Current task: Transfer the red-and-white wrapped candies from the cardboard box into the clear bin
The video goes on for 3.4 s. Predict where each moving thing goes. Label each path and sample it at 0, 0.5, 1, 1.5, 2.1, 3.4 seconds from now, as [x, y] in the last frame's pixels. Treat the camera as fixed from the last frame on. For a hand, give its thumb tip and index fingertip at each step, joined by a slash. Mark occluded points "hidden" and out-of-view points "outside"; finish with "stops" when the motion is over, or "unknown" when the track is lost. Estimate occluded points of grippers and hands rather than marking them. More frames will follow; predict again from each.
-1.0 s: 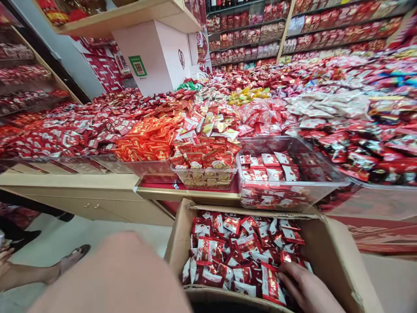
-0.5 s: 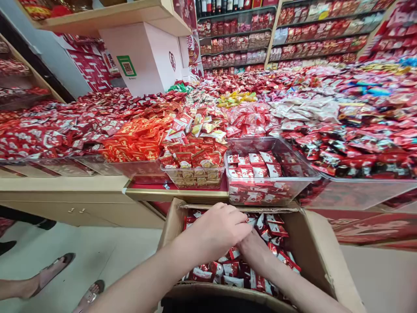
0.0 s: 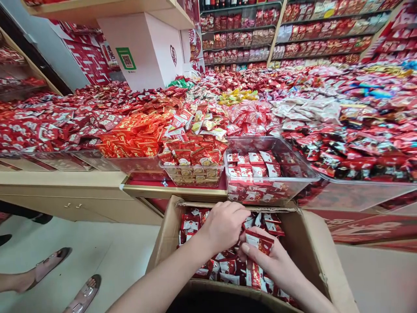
red-and-white wrapped candy: [259, 240] [257, 231] [256, 218] [247, 163] [244, 169] [244, 169]
left hand: [243, 222]/[253, 217] [256, 218]/[262, 219] [240, 203]/[249, 201] [227, 185]/[236, 169] [225, 191]/[234, 171] [235, 231]/[229, 234]
right hand: [243, 243]/[242, 242] [250, 230]/[243, 224] [267, 223]/[272, 216] [250, 165]/[255, 165] [253, 164]/[259, 167] [248, 226]/[242, 226]

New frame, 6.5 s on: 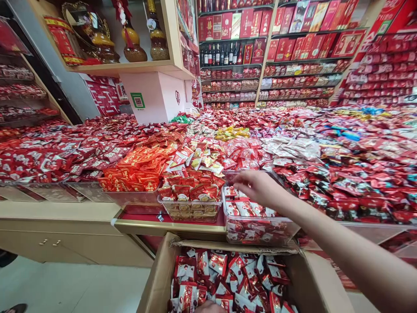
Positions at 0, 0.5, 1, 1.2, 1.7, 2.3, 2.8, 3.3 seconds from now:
red-and-white wrapped candy: hidden hidden [231, 305] [234, 279] [240, 268] [244, 269] [253, 270] [248, 263]

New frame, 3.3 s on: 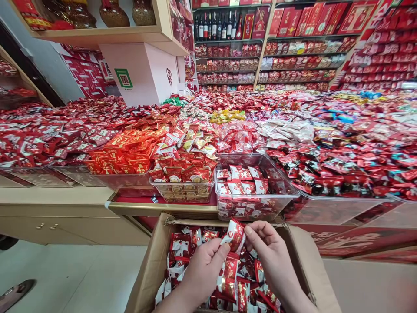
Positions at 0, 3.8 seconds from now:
red-and-white wrapped candy: [234, 236] [233, 171]
red-and-white wrapped candy: [227, 276] [211, 260]
left hand: [228, 244]/[231, 258] [215, 257]/[210, 243]
right hand: [248, 231]/[252, 234] [230, 167]/[235, 167]

